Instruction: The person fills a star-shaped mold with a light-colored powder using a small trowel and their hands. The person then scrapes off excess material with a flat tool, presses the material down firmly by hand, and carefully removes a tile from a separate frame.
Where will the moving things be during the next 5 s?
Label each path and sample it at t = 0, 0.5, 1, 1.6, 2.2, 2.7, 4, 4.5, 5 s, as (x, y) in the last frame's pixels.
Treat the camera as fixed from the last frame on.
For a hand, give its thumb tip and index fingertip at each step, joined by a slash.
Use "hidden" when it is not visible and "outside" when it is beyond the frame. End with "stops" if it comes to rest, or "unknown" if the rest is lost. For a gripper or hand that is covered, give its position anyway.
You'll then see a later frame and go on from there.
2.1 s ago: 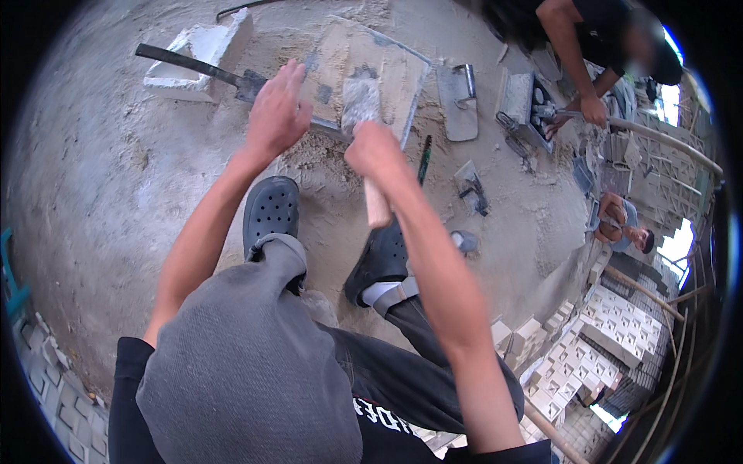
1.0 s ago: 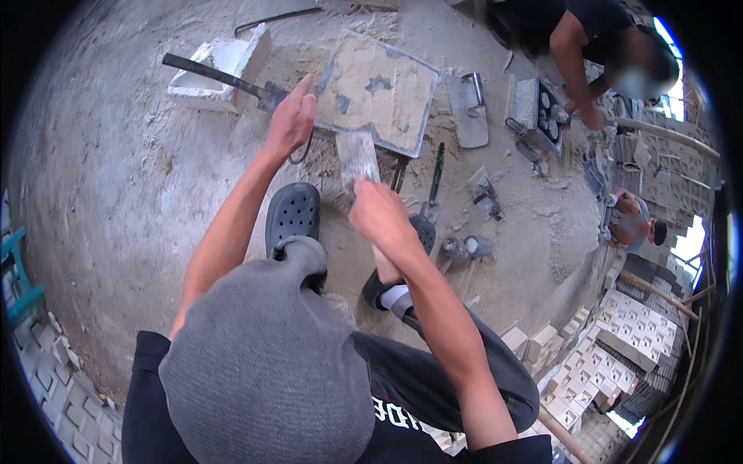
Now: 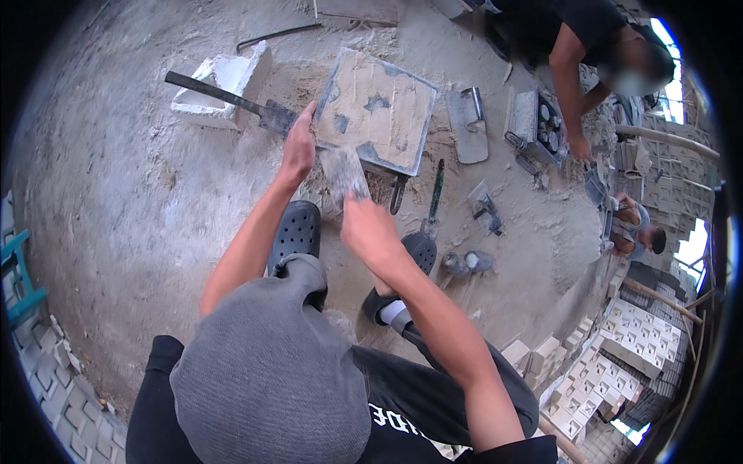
flat metal scraper with wooden handle: (355, 200) (340, 170) (385, 86) (384, 191) (388, 201) (393, 102) (393, 220) (390, 169) (364, 160)
left hand: (305, 112)/(316, 101) (274, 122)/(285, 109) (302, 117)/(309, 102) (312, 121)/(315, 99) (334, 136)/(329, 108) (344, 140)/(326, 107) (338, 120)/(321, 99) (329, 109)/(323, 99) (324, 105)/(322, 99)
right hand: (356, 213)/(357, 207) (344, 186)/(341, 175) (378, 104)/(379, 103) (382, 205)/(384, 203) (382, 214)/(384, 209) (390, 114)/(391, 114) (388, 234)/(387, 232) (388, 182)/(389, 178) (360, 177)/(361, 170)

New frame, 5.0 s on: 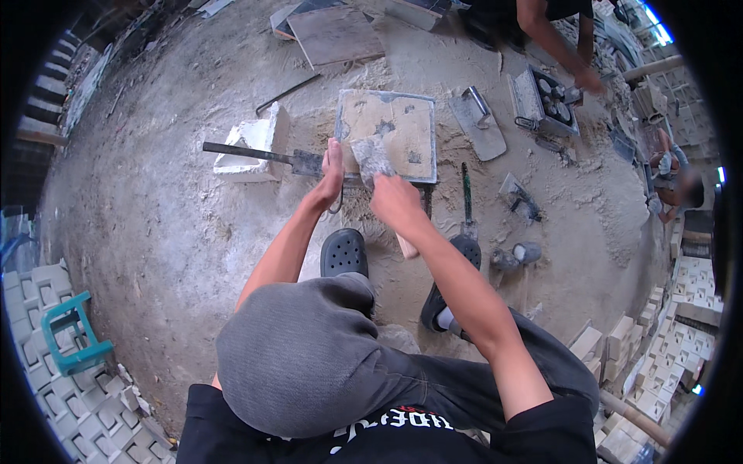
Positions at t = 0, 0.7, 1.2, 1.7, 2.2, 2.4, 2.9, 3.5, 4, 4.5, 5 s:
flat metal scraper with wooden handle: (381, 181) (363, 155) (418, 240) (473, 219) (448, 211) (438, 212) (444, 203) (483, 174) (400, 136) (402, 132) (394, 143)
left hand: (333, 144)/(333, 140) (312, 141)/(325, 140) (334, 135)/(319, 136) (435, 142)/(438, 134) (436, 166)/(426, 142) (431, 174)/(422, 155) (435, 186)/(430, 175) (416, 102)/(405, 102) (324, 109)/(325, 104) (342, 127)/(334, 109) (336, 134)/(331, 111)
right hand: (381, 197)/(382, 191) (365, 173)/(363, 171) (422, 250)/(422, 249) (478, 230)/(476, 227) (449, 222)/(450, 222) (443, 221)/(442, 221) (441, 201)/(440, 200) (485, 179)/(478, 174) (404, 145)/(403, 142) (407, 141)/(410, 143) (397, 143)/(407, 149)

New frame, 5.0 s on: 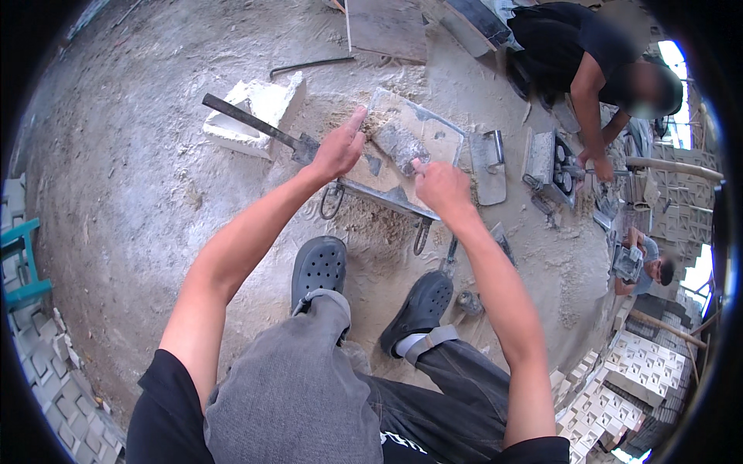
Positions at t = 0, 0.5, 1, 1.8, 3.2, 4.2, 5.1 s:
flat metal scraper with wooden handle: (417, 166) (422, 164) (385, 141) (375, 189) (365, 200) (395, 154) (395, 223)
left hand: (360, 134)/(362, 107) (371, 141)/(375, 110) (356, 120)/(356, 104) (381, 149)/(337, 102) (325, 198)/(350, 168) (376, 150)/(392, 135) (366, 221)/(386, 195)
right hand: (421, 168)/(426, 176) (421, 172)/(417, 164) (387, 150)/(384, 142) (366, 201)/(369, 199) (356, 209)/(359, 208) (391, 164)/(391, 161) (390, 236)/(389, 230)

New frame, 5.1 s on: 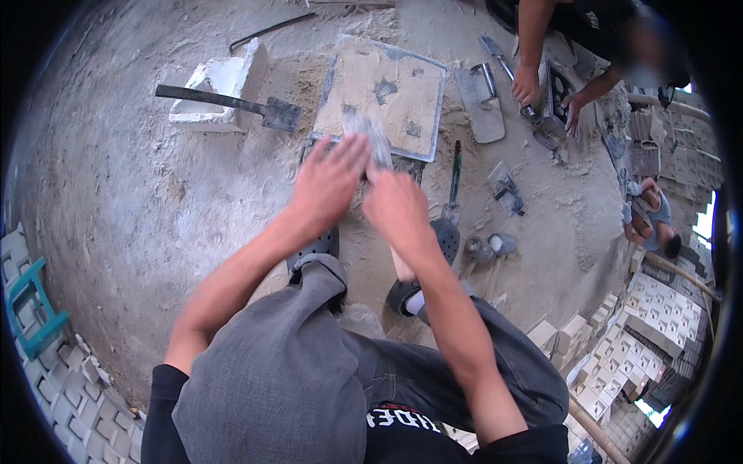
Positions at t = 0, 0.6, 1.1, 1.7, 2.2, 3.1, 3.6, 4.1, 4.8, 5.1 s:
flat metal scraper with wooden handle: (378, 172) (372, 197) (364, 188) (356, 103) (375, 194) (389, 183) (370, 75) (379, 176) (354, 110) (372, 190)
left hand: (346, 175)/(364, 143) (347, 210)/(360, 177) (341, 204)/(349, 171) (331, 114)/(343, 86) (348, 203)/(363, 170) (368, 194)/(383, 161) (348, 84)/(359, 53) (362, 188)/(373, 152) (338, 121)/(343, 89) (350, 206)/(361, 170)
right hand: (374, 187)/(373, 180) (370, 211)/(370, 210) (369, 207)/(362, 198) (349, 115)/(348, 116) (372, 207)/(372, 210) (383, 203)/(381, 197) (361, 79)/(361, 79) (371, 193)/(373, 188) (344, 122)/(353, 121) (370, 213)/(367, 199)

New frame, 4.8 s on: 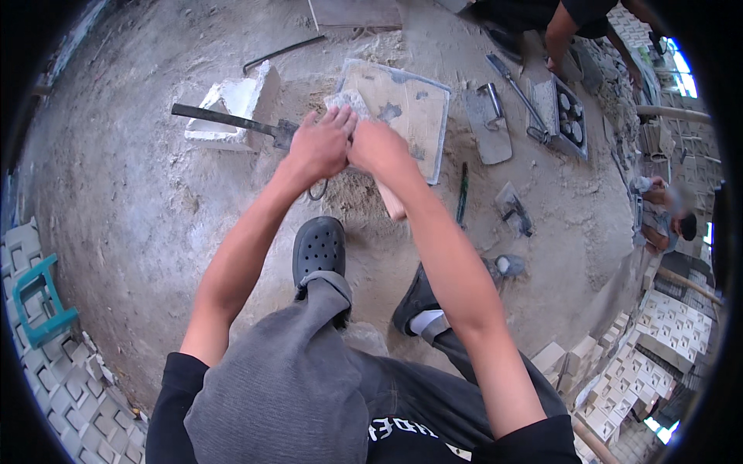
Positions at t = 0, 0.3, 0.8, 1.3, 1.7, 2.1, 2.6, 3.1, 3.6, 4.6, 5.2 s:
flat metal scraper with wooden handle: (361, 132) (377, 211) (371, 91) (387, 200) (367, 144) (382, 211) (348, 160) (419, 187) (430, 175) (415, 168) (414, 147)
left hand: (345, 144)/(351, 112) (356, 226)/(367, 192) (357, 104)/(363, 72) (372, 212)/(382, 177) (351, 159)/(361, 124) (364, 229)/(371, 193) (334, 184)/(334, 145) (401, 190)/(413, 159) (410, 179)/(429, 154) (393, 171)/(415, 146) (396, 146)/(412, 120)
right hand: (351, 145)/(360, 143) (375, 234)/(373, 220) (366, 99)/(371, 101) (384, 221)/(384, 209) (363, 165)/(365, 162) (377, 236)/(376, 223) (345, 175)/(346, 176) (413, 199)/(415, 193) (425, 186)/(420, 181) (409, 180)/(411, 176) (410, 157)/(408, 155)

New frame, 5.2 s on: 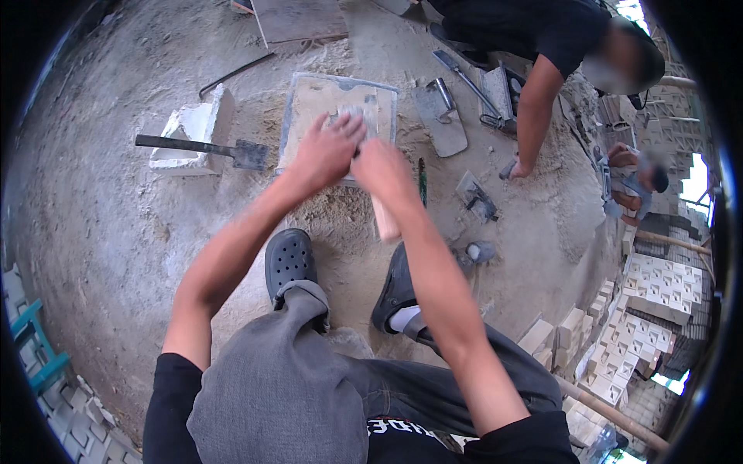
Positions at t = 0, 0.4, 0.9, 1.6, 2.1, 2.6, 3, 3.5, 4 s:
flat metal scraper with wooden handle: (367, 151) (358, 199) (374, 142) (379, 245) (393, 121) (386, 251) (373, 171) (385, 297) (421, 214)
left hand: (349, 152)/(362, 125) (343, 202)/(356, 171) (359, 137)/(372, 110) (362, 236)/(375, 212) (378, 123)/(387, 105) (367, 242)/(382, 218) (306, 151)/(311, 120) (390, 148)/(370, 112) (382, 233)/(385, 203)
right hand: (363, 161)/(362, 159) (354, 212)/(355, 209) (370, 145)/(373, 143) (379, 257)/(371, 248) (390, 129)/(392, 131) (388, 266)/(385, 261) (370, 182)/(373, 183) (392, 304)/(381, 295) (420, 222)/(420, 212)

